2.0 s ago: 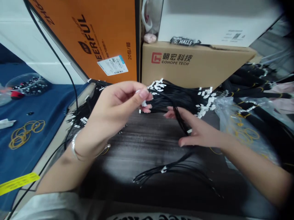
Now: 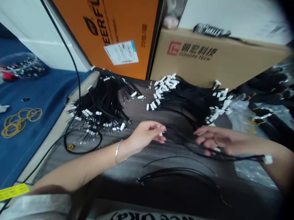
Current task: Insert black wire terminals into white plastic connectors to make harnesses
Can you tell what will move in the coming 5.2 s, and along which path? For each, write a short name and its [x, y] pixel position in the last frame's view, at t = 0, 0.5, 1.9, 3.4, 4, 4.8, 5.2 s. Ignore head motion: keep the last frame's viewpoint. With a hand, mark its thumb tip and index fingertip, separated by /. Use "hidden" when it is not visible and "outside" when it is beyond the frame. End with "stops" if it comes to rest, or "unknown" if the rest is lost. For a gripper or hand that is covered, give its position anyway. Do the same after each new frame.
black wire harness with white connectors: [202, 150] [178, 132] [159, 138] [156, 138] [155, 138] [171, 139] [173, 140]
single black wire: [179, 157] [179, 157] [163, 146] [159, 147] [157, 146] hidden hidden
single black wire: hidden hidden hidden hidden hidden [148, 182] [153, 169]
left hand: [166, 127]/[164, 131] [158, 135]/[159, 132] [153, 139]/[153, 136] [153, 140]/[154, 137] [154, 141]/[154, 138] stops
right hand: [215, 117]/[210, 115] [184, 155]/[180, 141] [163, 139]/[164, 143] [162, 142]/[160, 144] [161, 142]/[159, 145] [154, 186]/[154, 189] [157, 169]/[155, 173]

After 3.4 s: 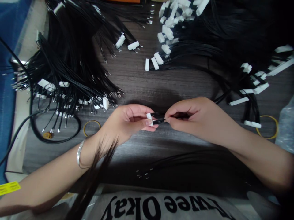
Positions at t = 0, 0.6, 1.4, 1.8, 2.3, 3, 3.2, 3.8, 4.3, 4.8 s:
black wire harness with white connectors: [161, 116] [158, 117] [187, 119] [191, 121] [163, 117] [160, 119] [160, 117] [161, 119] [160, 119] [156, 121]
single black wire: hidden hidden [150, 169] [155, 156] [168, 120] [164, 119] [164, 115] [163, 122] [162, 122] [157, 126]
left hand: [156, 121]/[156, 115] [156, 122]/[157, 117] [154, 124]/[155, 117] [153, 124]/[156, 118] [154, 123]/[156, 118] [155, 124]/[157, 117] [156, 123]/[157, 117] [157, 124]/[158, 117] [157, 126]/[158, 119] [156, 128]/[160, 123]
right hand: [170, 121]/[166, 124] [168, 122]/[164, 126] [157, 175]/[158, 176] [161, 157]/[159, 160] [170, 121]/[169, 125] [165, 121]/[166, 127] [169, 116]/[167, 120] [164, 120]/[173, 113] [164, 120]/[172, 117] [159, 125]/[166, 119]

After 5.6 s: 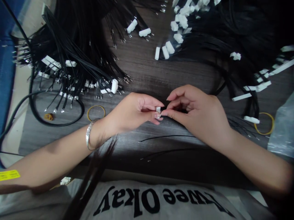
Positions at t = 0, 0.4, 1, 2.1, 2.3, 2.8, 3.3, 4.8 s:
black wire harness with white connectors: [163, 110] [163, 110] [192, 104] [165, 107] [165, 107] [164, 107] [164, 107] [197, 107]
single black wire: [177, 135] [177, 135] [151, 143] [167, 109] [167, 110] [167, 110] [165, 109] hidden
single black wire: [180, 149] [180, 149] [180, 149] [180, 149] [180, 149] [180, 149] [180, 149] [157, 147]
left hand: [162, 116]/[170, 109] [163, 116]/[170, 111] [160, 110]/[164, 103] [160, 112]/[167, 107] [161, 112]/[167, 107] [162, 113]/[167, 108] [161, 111]/[167, 109] [159, 113]/[165, 107]
right hand: [164, 112]/[169, 101] [169, 111]/[169, 103] [152, 143]/[154, 146] [172, 108]/[173, 111] [171, 109]/[172, 111] [172, 109]/[173, 112] [171, 108]/[171, 111] [160, 156]/[162, 161]

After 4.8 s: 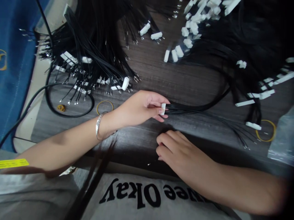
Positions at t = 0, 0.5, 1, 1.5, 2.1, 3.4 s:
black wire harness with white connectors: [202, 108] [173, 111] [173, 111] [169, 111] [173, 109] [173, 108]
single black wire: [159, 145] [179, 113] [180, 115] [174, 113] hidden hidden
left hand: [165, 111]/[172, 106] [168, 111]/[174, 109] [167, 111]/[174, 108] [167, 113]/[174, 111] [167, 110]/[173, 105] [171, 110]/[176, 100]
right hand: [162, 153]/[164, 159] [182, 114]/[182, 118] [185, 116]/[184, 121] [177, 114]/[176, 119] [191, 109]/[186, 109] [181, 114]/[178, 107]

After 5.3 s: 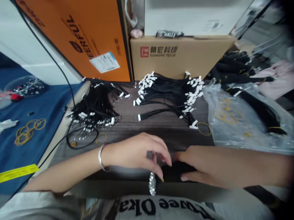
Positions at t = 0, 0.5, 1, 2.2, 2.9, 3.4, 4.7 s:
bundle of black wires with metal terminals: [179, 171] [172, 209] [179, 185] [185, 152] [144, 145] [144, 146] [145, 144]
yellow rubber band: [163, 180] outside [139, 192] hidden [51, 137] stops
yellow rubber band: hidden hidden hidden [210, 182] [169, 156] [169, 157] hidden
left hand: [163, 173]/[170, 165] outside/[153, 219] [127, 194]/[124, 199] [103, 131]/[97, 123] [157, 157]/[160, 141] [161, 156]/[158, 145] [160, 148]/[155, 142]
right hand: [185, 177]/[178, 168] outside/[177, 210] [183, 197]/[177, 184] [156, 153]/[159, 151] [172, 154]/[170, 155] [172, 154]/[172, 156] [206, 194]/[217, 210]

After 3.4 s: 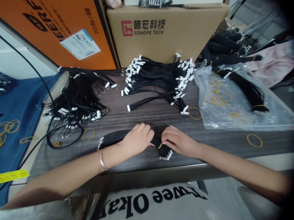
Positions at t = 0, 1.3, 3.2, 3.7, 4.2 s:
bundle of black wires with metal terminals: [136, 137] [136, 136] [143, 134] stops
bundle of black wires with metal terminals: [246, 86] [246, 86] [248, 89] [266, 79] [158, 120]
left hand: [153, 145]/[149, 134] [152, 138]/[147, 132] unknown
right hand: [163, 142]/[163, 144] [196, 175]/[205, 187] [245, 72]/[249, 76] [261, 78]/[276, 74] [174, 117]/[169, 117]

